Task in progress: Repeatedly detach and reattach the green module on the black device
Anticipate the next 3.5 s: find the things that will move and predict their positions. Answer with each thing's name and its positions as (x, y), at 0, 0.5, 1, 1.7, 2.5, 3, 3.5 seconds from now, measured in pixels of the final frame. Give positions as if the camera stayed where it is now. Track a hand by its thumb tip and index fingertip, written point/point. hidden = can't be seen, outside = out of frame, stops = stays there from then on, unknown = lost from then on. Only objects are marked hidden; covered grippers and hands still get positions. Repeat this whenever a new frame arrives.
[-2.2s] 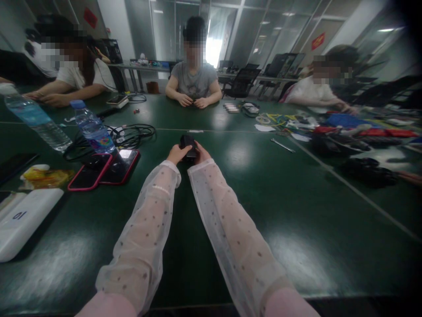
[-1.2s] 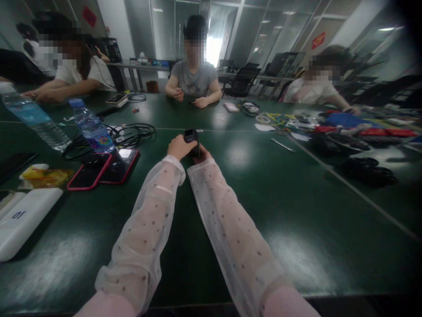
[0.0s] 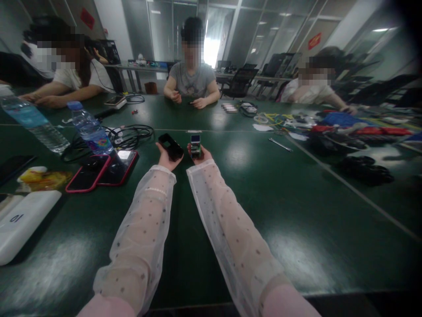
green circuit board module: (195, 145) (195, 146) (195, 145) (199, 140) (178, 140) (177, 143) (170, 144)
right hand: (199, 144)/(194, 142) (199, 144)/(193, 142) (199, 144)/(194, 141) (203, 135)/(201, 132) (178, 140)/(179, 129) (185, 136)/(184, 129) (192, 146)/(192, 143)

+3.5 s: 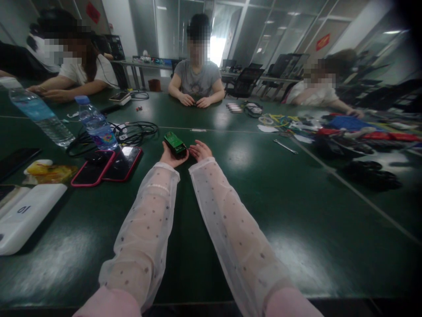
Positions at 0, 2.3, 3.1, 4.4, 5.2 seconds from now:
black plastic case: (175, 147) (192, 145) (195, 137) (175, 144) (175, 144)
green circuit board module: (175, 142) hidden (200, 151) (201, 144) (200, 144)
left hand: (165, 141)/(182, 141) (200, 146)/(189, 145) (202, 138)/(189, 132) (165, 137)/(179, 140) (162, 139)/(179, 139)

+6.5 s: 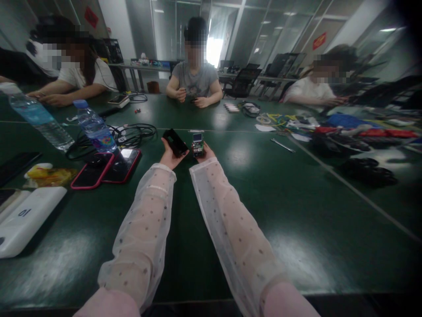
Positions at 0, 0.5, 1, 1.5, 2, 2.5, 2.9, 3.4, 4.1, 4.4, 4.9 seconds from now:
black plastic case: (175, 143) (178, 145) (177, 146) (174, 147) (175, 146) (181, 146) (189, 146) (190, 143) (192, 135) (187, 132) (178, 144)
green circuit board module: (198, 145) (189, 135) (180, 138) (174, 143) (175, 142) (181, 142) hidden hidden (198, 145) stops
left hand: (162, 138)/(179, 139) (166, 137)/(184, 140) (169, 138)/(186, 139) (162, 141)/(179, 140) (164, 140)/(178, 141) (170, 137)/(186, 141) (187, 141)/(189, 146) unknown
right hand: (202, 144)/(201, 139) (195, 130)/(196, 122) (183, 140)/(182, 127) (190, 135)/(190, 128) (204, 146)/(203, 143) (203, 144)/(201, 140) (197, 143)/(195, 139) (196, 142)/(194, 141) (199, 143)/(198, 141) stops

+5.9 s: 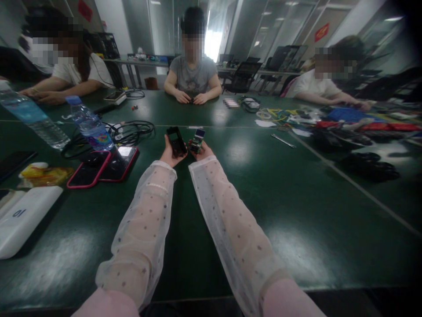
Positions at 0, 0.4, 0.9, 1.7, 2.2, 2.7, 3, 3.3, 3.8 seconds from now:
green circuit board module: (197, 141) (197, 141) (197, 140) (197, 140) (196, 138) (188, 133) (184, 135) (181, 136) (175, 141)
right hand: (199, 140)/(199, 137) (198, 140)/(199, 137) (198, 140)/(199, 138) (200, 140)/(198, 138) (199, 137)/(201, 135) (189, 130)/(194, 126) (183, 136)/(187, 130) (179, 136)/(184, 131) (196, 131)/(194, 134)

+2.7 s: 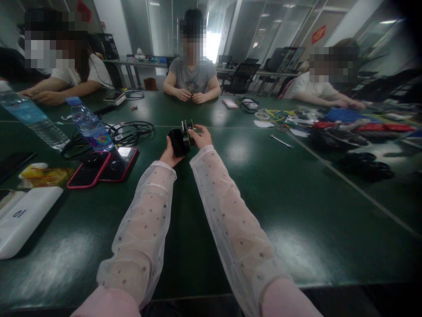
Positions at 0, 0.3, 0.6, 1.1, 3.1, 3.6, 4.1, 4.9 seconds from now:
black plastic case: (177, 143) (177, 144) (176, 144) (174, 145) (191, 140) (191, 137) (184, 138) (175, 140)
green circuit board module: (187, 134) (183, 136) (181, 136) (175, 141) hidden (197, 148) (192, 142) (199, 141)
right hand: (188, 130)/(193, 127) (182, 136)/(187, 131) (179, 137)/(183, 132) (195, 132)/(194, 134) (199, 139)/(195, 136) (199, 140)/(197, 138) (198, 141)/(196, 135) (202, 141)/(196, 137)

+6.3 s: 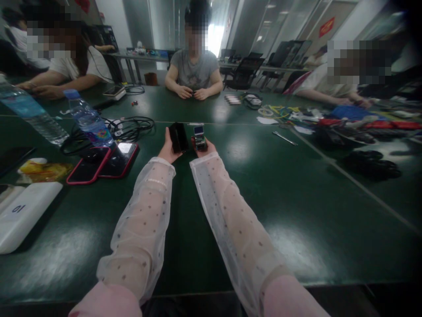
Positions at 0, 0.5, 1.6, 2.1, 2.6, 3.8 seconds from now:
green circuit board module: (199, 137) (199, 137) (179, 125) (176, 131) (172, 134) (173, 138)
left hand: (167, 128)/(182, 133) (157, 131)/(178, 133) (159, 132)/(180, 133) (161, 132)/(180, 132) (159, 138)/(175, 134) (169, 136)/(182, 137)
right hand: (203, 136)/(198, 135) (203, 136)/(198, 134) (187, 117)/(185, 111) (175, 131)/(174, 121) (193, 131)/(192, 127) (203, 138)/(202, 134)

